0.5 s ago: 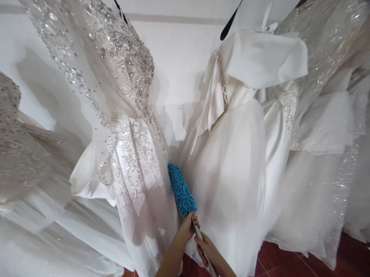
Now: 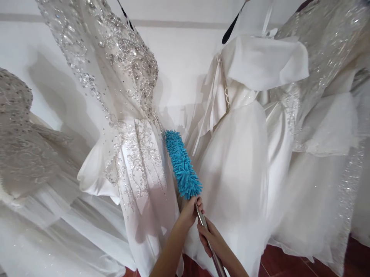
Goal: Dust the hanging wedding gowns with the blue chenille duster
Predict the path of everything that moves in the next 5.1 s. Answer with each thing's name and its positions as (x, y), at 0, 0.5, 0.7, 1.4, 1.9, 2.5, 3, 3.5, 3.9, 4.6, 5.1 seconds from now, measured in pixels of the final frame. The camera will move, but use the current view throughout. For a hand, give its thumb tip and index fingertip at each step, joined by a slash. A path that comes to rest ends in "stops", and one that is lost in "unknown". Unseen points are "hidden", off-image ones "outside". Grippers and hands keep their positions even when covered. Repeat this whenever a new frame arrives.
blue chenille duster with metal handle: (186, 175) (183, 190) (188, 200) (203, 164) (202, 183) (195, 196) (198, 159) (202, 165) (196, 177) (200, 156) (202, 167)
left hand: (201, 192)/(196, 202) (198, 204)/(193, 214) (202, 211)/(197, 218) (220, 180)/(215, 187) (214, 195)/(210, 203) (205, 208)/(203, 214) (214, 174)/(207, 182) (215, 177)/(209, 184) (208, 189)/(203, 195) (214, 172)/(209, 181) (216, 180)/(210, 187)
right hand: (194, 220)/(196, 225) (192, 232)/(195, 235) (195, 236)/(199, 241) (213, 205)/(216, 209) (208, 219)/(213, 225) (202, 231)/(205, 234) (204, 198)/(208, 201) (206, 198)/(210, 202) (201, 209)/(206, 212) (204, 196)/(208, 199) (205, 201)/(209, 205)

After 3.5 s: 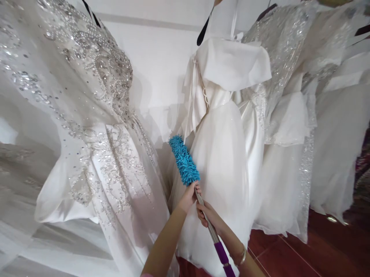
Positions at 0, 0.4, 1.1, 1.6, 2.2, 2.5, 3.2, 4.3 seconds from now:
blue chenille duster with metal handle: (187, 168) (183, 181) (184, 159) (188, 169) (182, 191) (177, 187) (258, 171) (256, 167)
left hand: (200, 178)/(196, 186) (196, 190)/(191, 198) (199, 174)/(195, 184) (202, 182)/(197, 190) (194, 200)/(191, 208) (193, 198)/(188, 210) (296, 220)/(282, 231) (283, 179)/(272, 190)
right hand: (193, 202)/(198, 205) (190, 213)/(195, 216) (191, 201)/(196, 203) (193, 206)/(197, 208) (188, 223)/(192, 226) (187, 230)/(190, 230) (267, 248)/(261, 251) (277, 204)/(277, 210)

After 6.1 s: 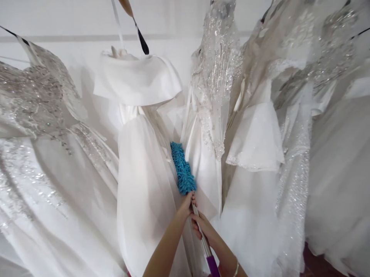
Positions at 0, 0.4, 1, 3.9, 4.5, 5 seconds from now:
blue chenille duster with metal handle: (184, 175) (185, 184) (187, 167) (184, 180) (187, 170) (186, 155)
left hand: (196, 188)/(192, 196) (198, 194)/(194, 203) (202, 185)/(196, 194) (197, 195)/(193, 202) (202, 190)/(197, 197) (202, 173)/(196, 179)
right hand: (188, 213)/(187, 207) (191, 219)/(189, 219) (192, 212)/(192, 207) unknown

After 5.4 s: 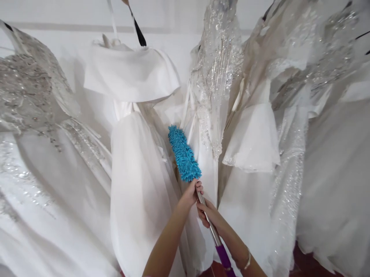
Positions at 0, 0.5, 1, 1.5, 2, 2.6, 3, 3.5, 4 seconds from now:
blue chenille duster with metal handle: (186, 162) (187, 175) (190, 185) (196, 157) (192, 172) (191, 187) (216, 170) (252, 164) (233, 159)
left hand: (201, 176)/(195, 184) (202, 186)/(197, 194) (206, 195)/(200, 203) (216, 177)/(209, 188) (209, 188)/(203, 196) (209, 199)/(202, 208) (243, 204)/(237, 219) (273, 196)/(265, 208) (251, 177)/(242, 184)
right hand: (194, 203)/(197, 203) (199, 213)/(201, 215) (204, 223)/(204, 226) (210, 209)/(212, 211) (203, 217)/(205, 219) (205, 230)/(200, 228) (231, 236)/(223, 227) (254, 222)/(250, 228) (240, 201)/(241, 207)

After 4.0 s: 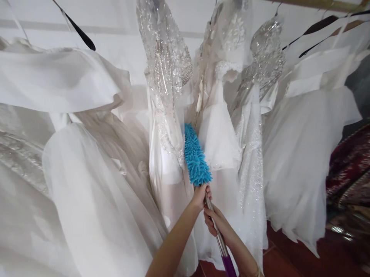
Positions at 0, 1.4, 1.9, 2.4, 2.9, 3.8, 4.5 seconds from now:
blue chenille duster with metal handle: (197, 163) (201, 174) (207, 159) (197, 178) (199, 189) (204, 155) (202, 167)
left hand: (212, 180)/(206, 187) (218, 193)/(210, 202) (225, 183)/(217, 192) (211, 191)/(204, 200) (213, 201)/(207, 208) (221, 175)/(212, 182) (217, 179)/(211, 187)
right hand: (202, 206)/(205, 211) (206, 224)/(209, 228) (211, 214)/(214, 218) (202, 216)/(204, 220) (205, 226)/(206, 227) (208, 201)/(211, 205) (210, 202)/(208, 204)

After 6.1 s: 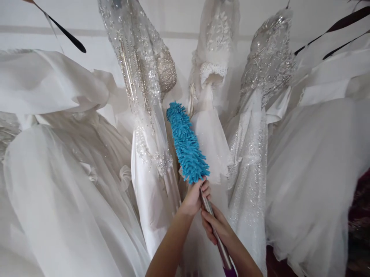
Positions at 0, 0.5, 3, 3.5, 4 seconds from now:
blue chenille duster with metal handle: (190, 154) (190, 170) (251, 153) (235, 158) hidden
right hand: (199, 208)/(198, 208) (196, 212)/(196, 212) (271, 203)/(258, 200) (251, 195)/(243, 198) unknown

